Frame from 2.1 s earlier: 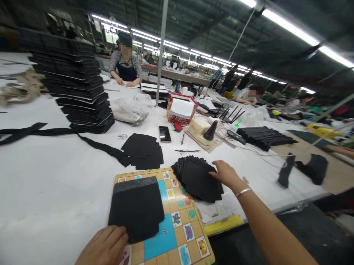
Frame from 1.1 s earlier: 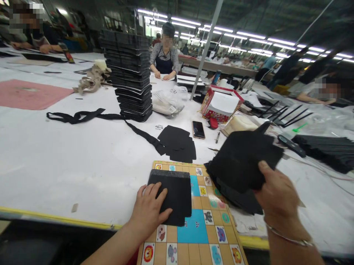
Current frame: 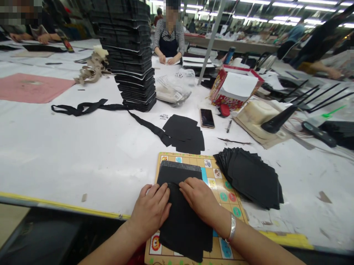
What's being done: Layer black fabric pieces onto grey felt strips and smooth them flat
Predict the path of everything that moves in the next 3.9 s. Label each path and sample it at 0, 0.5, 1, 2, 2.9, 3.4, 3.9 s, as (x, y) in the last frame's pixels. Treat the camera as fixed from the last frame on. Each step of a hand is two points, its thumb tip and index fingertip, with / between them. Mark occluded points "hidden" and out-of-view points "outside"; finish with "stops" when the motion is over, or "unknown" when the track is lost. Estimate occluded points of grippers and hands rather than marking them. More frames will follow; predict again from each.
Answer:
black notched fabric piece: (184, 221) (184, 222) (184, 222) (186, 224) (215, 196) (255, 180) (250, 183)
black notched fabric piece: (178, 177) (178, 177) (178, 177) (178, 177) (178, 177) (178, 177) (179, 187)
left hand: (170, 202)/(172, 190) (176, 201)/(175, 183) (177, 202)/(179, 189) (190, 222)/(193, 194) unknown
right hand: (182, 190)/(180, 189) (184, 197)/(179, 190) (192, 198)/(185, 191) (224, 211)/(215, 199) (250, 195)/(253, 194) (240, 182)/(240, 169) (185, 195)/(183, 202)

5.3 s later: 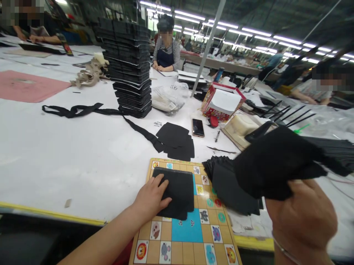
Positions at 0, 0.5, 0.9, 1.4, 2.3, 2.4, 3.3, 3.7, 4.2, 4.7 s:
black notched fabric piece: (277, 162) (166, 230) (170, 230) (170, 231) (173, 234) (173, 235) (176, 238) (171, 237) (176, 221) (236, 190)
black notched fabric piece: (175, 194) (175, 194) (175, 194) (175, 194) (175, 194) (175, 194) (175, 194) (175, 194) (175, 194) (174, 207)
left hand: (168, 196)/(168, 182) (150, 208)/(156, 200) (157, 212)/(160, 202) (160, 212)/(160, 199) (165, 213)/(165, 199) (166, 214)/(166, 199) (174, 229)/(177, 202) (167, 226)/(165, 199) (151, 219)/(156, 202) unknown
right hand: (255, 183)/(247, 173) (169, 208)/(167, 204) (166, 201)/(170, 200) (172, 207)/(166, 199) (195, 210)/(184, 203) (196, 211)/(186, 204) (204, 216)/(195, 205) (199, 222)/(190, 210) (207, 216)/(211, 214) (250, 180)/(251, 175)

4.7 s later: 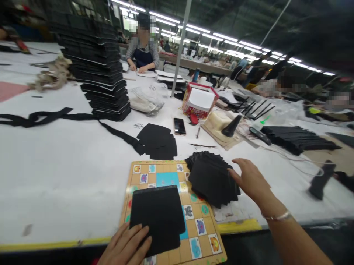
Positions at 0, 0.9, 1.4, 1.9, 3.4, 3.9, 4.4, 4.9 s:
black notched fabric piece: (150, 202) (153, 237) (152, 237) (152, 239) (157, 241) (141, 236) (134, 241) (142, 238)
right hand: (224, 170)/(225, 165) (147, 203)/(149, 201) (153, 210)/(145, 204) (150, 210)/(145, 204) (185, 215)/(176, 204) (180, 210)/(172, 201) (139, 212)/(134, 206) (130, 194)/(133, 195)

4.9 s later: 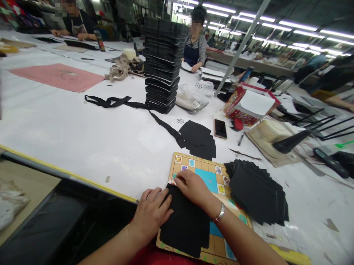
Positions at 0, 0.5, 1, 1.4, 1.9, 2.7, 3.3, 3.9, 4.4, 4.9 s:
black notched fabric piece: (185, 221) (185, 222) (184, 220) (181, 221) (182, 223) (181, 224) (183, 225) (183, 223) (193, 209) (250, 194)
left hand: (171, 207)/(172, 198) (171, 207)/(173, 197) (172, 208)/(173, 198) (169, 185)/(171, 180) (170, 186)/(172, 187) (167, 192)/(170, 191) (174, 202)/(179, 191) (179, 206)/(179, 190) unknown
right hand: (176, 181)/(177, 182) (174, 177)/(175, 183) (181, 176)/(179, 179) (179, 195)/(177, 186) (183, 199)/(180, 189) (183, 200)/(180, 191) (185, 201)/(181, 193) (209, 212)/(203, 201) (208, 215)/(210, 210) (274, 199)/(274, 187)

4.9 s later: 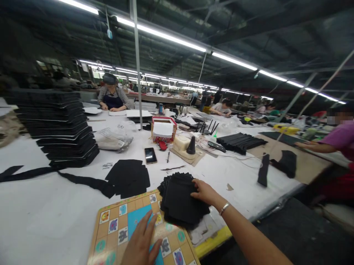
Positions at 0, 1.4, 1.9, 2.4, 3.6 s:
right hand: (195, 194)/(192, 184) outside outside outside outside

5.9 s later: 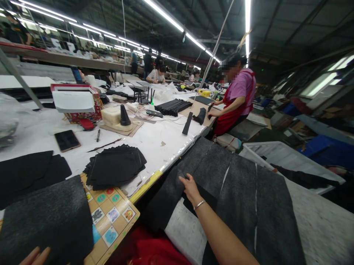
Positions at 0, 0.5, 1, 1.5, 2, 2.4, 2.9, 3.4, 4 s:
long grey-black layered fabric strip: hidden hidden outside outside (18, 252) (23, 256) (24, 243) stops
long grey-black layered fabric strip: (166, 200) (173, 202) (104, 225) outside outside outside stops
right hand: (179, 176)/(181, 175) (175, 203)/(176, 198) (89, 247)/(90, 219) outside outside outside (44, 249)/(45, 251) (45, 255)/(45, 254) (55, 248)/(47, 245)

